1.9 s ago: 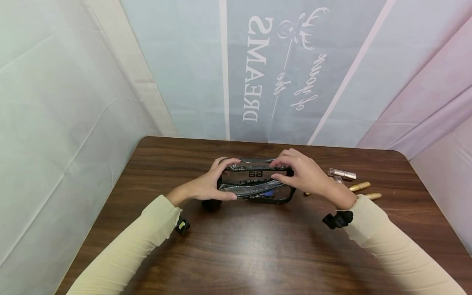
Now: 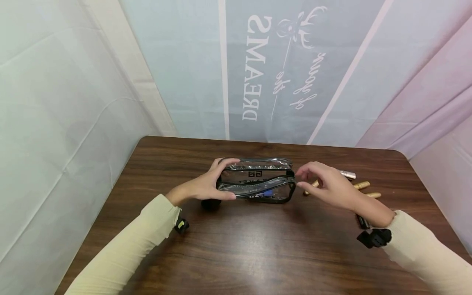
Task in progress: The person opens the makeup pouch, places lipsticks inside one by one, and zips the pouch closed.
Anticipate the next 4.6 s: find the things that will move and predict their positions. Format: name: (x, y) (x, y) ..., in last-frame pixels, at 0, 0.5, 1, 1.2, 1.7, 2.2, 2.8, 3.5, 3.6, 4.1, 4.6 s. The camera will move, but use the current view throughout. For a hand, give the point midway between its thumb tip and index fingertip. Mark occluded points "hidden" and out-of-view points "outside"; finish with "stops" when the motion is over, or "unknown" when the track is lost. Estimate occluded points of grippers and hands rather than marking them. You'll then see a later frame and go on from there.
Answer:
black lipstick with pink band: (362, 221) (362, 221) (362, 221) (362, 221) (362, 221) (362, 221) (368, 209) (368, 209) (367, 208) (360, 203) (360, 187)
right hand: (304, 183) (319, 211) (344, 220) (353, 225) (370, 228) (378, 224) (374, 216) (376, 214) (376, 213) (369, 208) (368, 189)

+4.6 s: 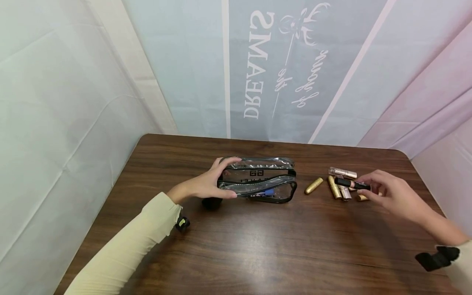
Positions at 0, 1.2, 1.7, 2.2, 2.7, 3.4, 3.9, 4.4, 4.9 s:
black lipstick with pink band: (353, 184) (323, 157) (303, 157) (281, 161) (263, 164) (258, 165) (255, 173) hidden hidden
right hand: (367, 190) (336, 166) (315, 165) (293, 166) (274, 169) (269, 171) stops

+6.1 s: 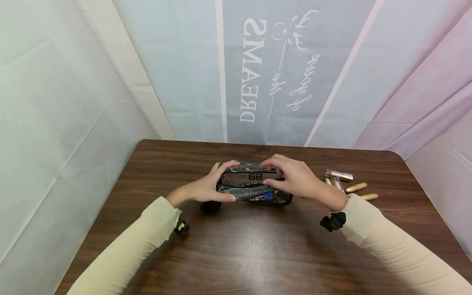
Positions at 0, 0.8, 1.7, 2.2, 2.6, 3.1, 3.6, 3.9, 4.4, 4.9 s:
right hand: (266, 176) (281, 169) (325, 171) (346, 179) (361, 188) (376, 196) (376, 197) (375, 201) stops

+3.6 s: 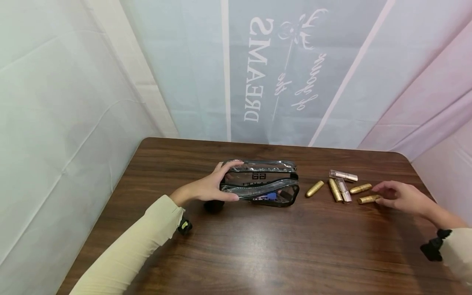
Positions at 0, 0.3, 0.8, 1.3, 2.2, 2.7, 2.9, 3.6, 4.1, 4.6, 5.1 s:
gold lipstick tube: (371, 198) (370, 197) (367, 198) (366, 198) (369, 185) (369, 181) (366, 180) (360, 180) (349, 174) (333, 172) (314, 171)
right hand: (380, 198) (379, 201) (376, 202) (376, 202) (381, 192) (382, 187) (379, 187) (371, 181) (360, 177) (340, 176) (321, 174)

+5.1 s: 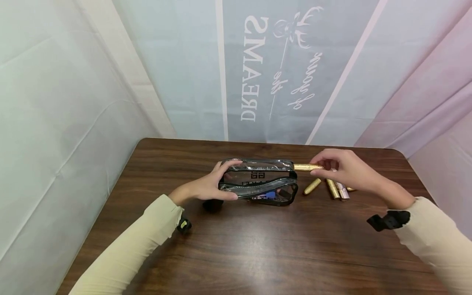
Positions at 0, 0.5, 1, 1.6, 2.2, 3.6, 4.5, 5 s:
gold lipstick tube: (308, 167) (291, 167) (275, 167) (260, 170) (254, 172) hidden hidden hidden
right hand: (317, 171) (299, 171) (281, 171) (267, 173) (260, 175) (261, 177) (260, 175) (263, 172)

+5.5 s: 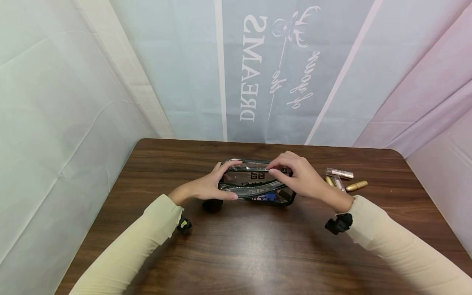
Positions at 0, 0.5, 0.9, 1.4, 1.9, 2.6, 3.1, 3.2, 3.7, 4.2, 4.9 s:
right hand: (273, 172) (291, 172) (308, 166) (327, 163) (342, 163) (362, 172) (368, 176) (369, 177) (364, 183) (361, 186) (361, 186)

